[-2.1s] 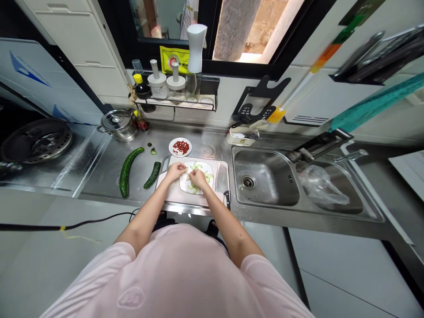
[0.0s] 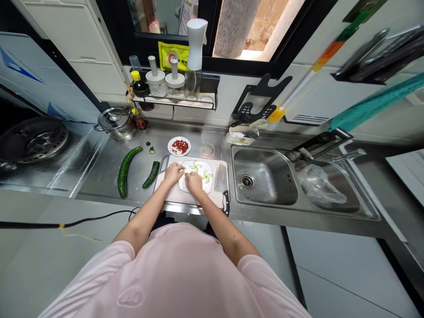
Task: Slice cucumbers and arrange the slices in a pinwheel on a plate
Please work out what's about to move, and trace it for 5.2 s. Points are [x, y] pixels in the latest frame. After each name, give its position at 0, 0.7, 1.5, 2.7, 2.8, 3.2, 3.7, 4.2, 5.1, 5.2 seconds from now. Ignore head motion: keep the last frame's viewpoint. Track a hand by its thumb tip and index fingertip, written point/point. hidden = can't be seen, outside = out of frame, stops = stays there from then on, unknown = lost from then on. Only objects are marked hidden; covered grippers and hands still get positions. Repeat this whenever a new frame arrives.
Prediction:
thin cucumber slice: hidden hidden hidden [173, 166] [173, 166] [173, 166] [173, 166] [177, 165] [192, 170] [192, 170]
left hand: [183, 172]/[185, 169] [184, 172]/[186, 169] [184, 171]/[186, 169] [172, 170]/[171, 166] [171, 171]/[170, 166] [173, 169]/[171, 166] [172, 168]/[172, 165] [176, 167]/[174, 165] [192, 173]/[189, 169] [192, 173]/[189, 169]
right hand: [187, 178]/[186, 176] [187, 177]/[186, 176] [188, 175]/[187, 172] [210, 183]/[207, 181] [210, 184]/[207, 182] [207, 187]/[204, 185] [208, 187]/[205, 185] [208, 187]/[205, 185] [196, 167]/[194, 168] [196, 167]/[194, 169]

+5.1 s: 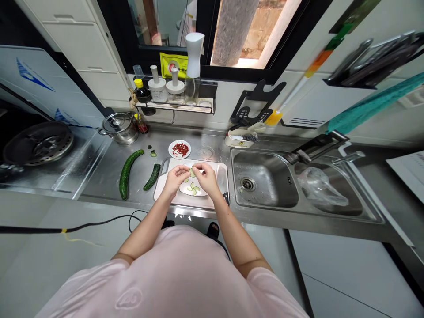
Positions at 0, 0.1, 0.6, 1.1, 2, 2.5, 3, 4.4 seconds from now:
thin cucumber slice: [191, 171] [191, 171] [193, 170] [192, 170] [184, 168] [183, 169] [186, 172] [185, 176]
left hand: [191, 174]/[189, 170] [191, 174]/[189, 170] [188, 171]/[198, 181] [190, 168]/[194, 173] [191, 171]/[185, 165] [188, 171]/[185, 165] [184, 174]/[182, 172] [184, 177]/[183, 175]

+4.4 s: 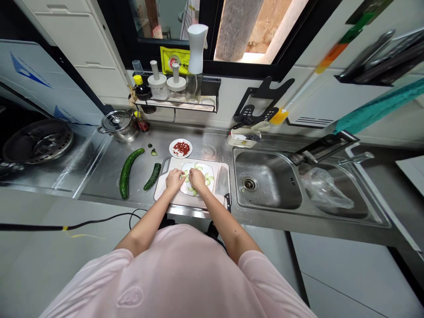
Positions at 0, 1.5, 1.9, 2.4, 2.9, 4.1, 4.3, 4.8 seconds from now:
left hand: [184, 177]/[184, 175] [185, 179]/[187, 178] [185, 179]/[188, 178] [185, 179]/[187, 178] [185, 179]/[188, 179] [176, 163]/[177, 159] [172, 156]/[173, 154] [177, 153]/[178, 153]
right hand: [191, 174]/[190, 174] [191, 175]/[190, 175] [194, 176]/[192, 175] [193, 176]/[192, 177] [193, 178]/[192, 174] [209, 183]/[206, 182] stops

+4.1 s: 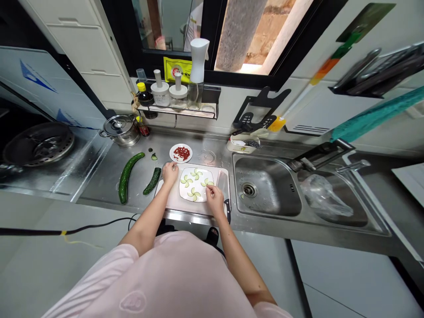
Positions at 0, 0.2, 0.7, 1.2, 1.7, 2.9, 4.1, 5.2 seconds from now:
small pale garlic piece: hidden hidden hidden [177, 155] [182, 157] [197, 166] [196, 171] [196, 172]
left hand: [176, 167]/[177, 164] [172, 161]/[173, 159] [177, 157]/[177, 158] [176, 157]/[177, 157] [184, 157]/[183, 156] [196, 171]/[197, 164] [192, 172]/[193, 170] [194, 172]/[194, 171]
right hand: [208, 189]/[206, 187] [209, 188]/[207, 187] [210, 188]/[208, 186] [210, 187]/[208, 186] [208, 182]/[206, 180] [198, 171]/[196, 171] [199, 173]/[198, 174] [199, 173]/[199, 173]

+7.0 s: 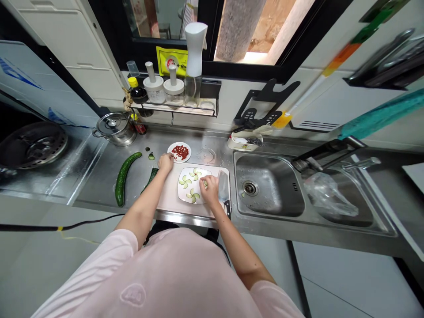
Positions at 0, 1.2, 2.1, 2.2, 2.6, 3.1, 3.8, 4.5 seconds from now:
small pale garlic piece: hidden [173, 156] [182, 156] [185, 159] [194, 164] [196, 167] [204, 175] [205, 184]
left hand: [172, 158]/[174, 156] [173, 156]/[173, 156] [185, 156]/[182, 157] [187, 159]/[185, 160] [193, 165]/[191, 166] [194, 168]/[193, 166] [197, 175]/[197, 174] [202, 187]/[205, 186]
right hand: [203, 182]/[200, 180] [193, 207]/[191, 206] [198, 177]/[197, 178] [197, 173]/[195, 173] [196, 167]/[194, 167] [197, 170]/[196, 171] [206, 176]/[204, 177] [209, 184]/[209, 185]

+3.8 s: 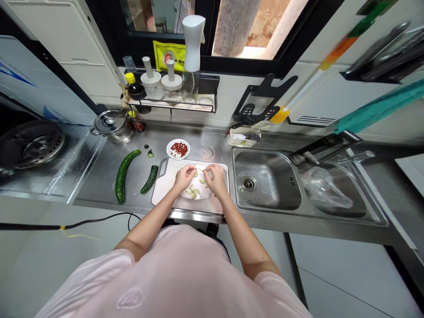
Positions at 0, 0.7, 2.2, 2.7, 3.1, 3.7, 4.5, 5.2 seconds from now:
small pale garlic piece: [203, 170] [205, 180] stops
left hand: [196, 171]/[196, 171] [201, 183]/[204, 182] [205, 183]/[205, 183] [203, 184]/[204, 183] [204, 183]/[205, 183] [200, 180]/[202, 178] [173, 156]/[174, 154] [176, 153]/[177, 154]
right hand: [206, 172]/[204, 173] [209, 180]/[208, 181] [209, 181]/[209, 180] [210, 180]/[210, 179] [210, 180]/[209, 179] [209, 182]/[208, 181] [210, 189]/[211, 189] [212, 190]/[212, 189]

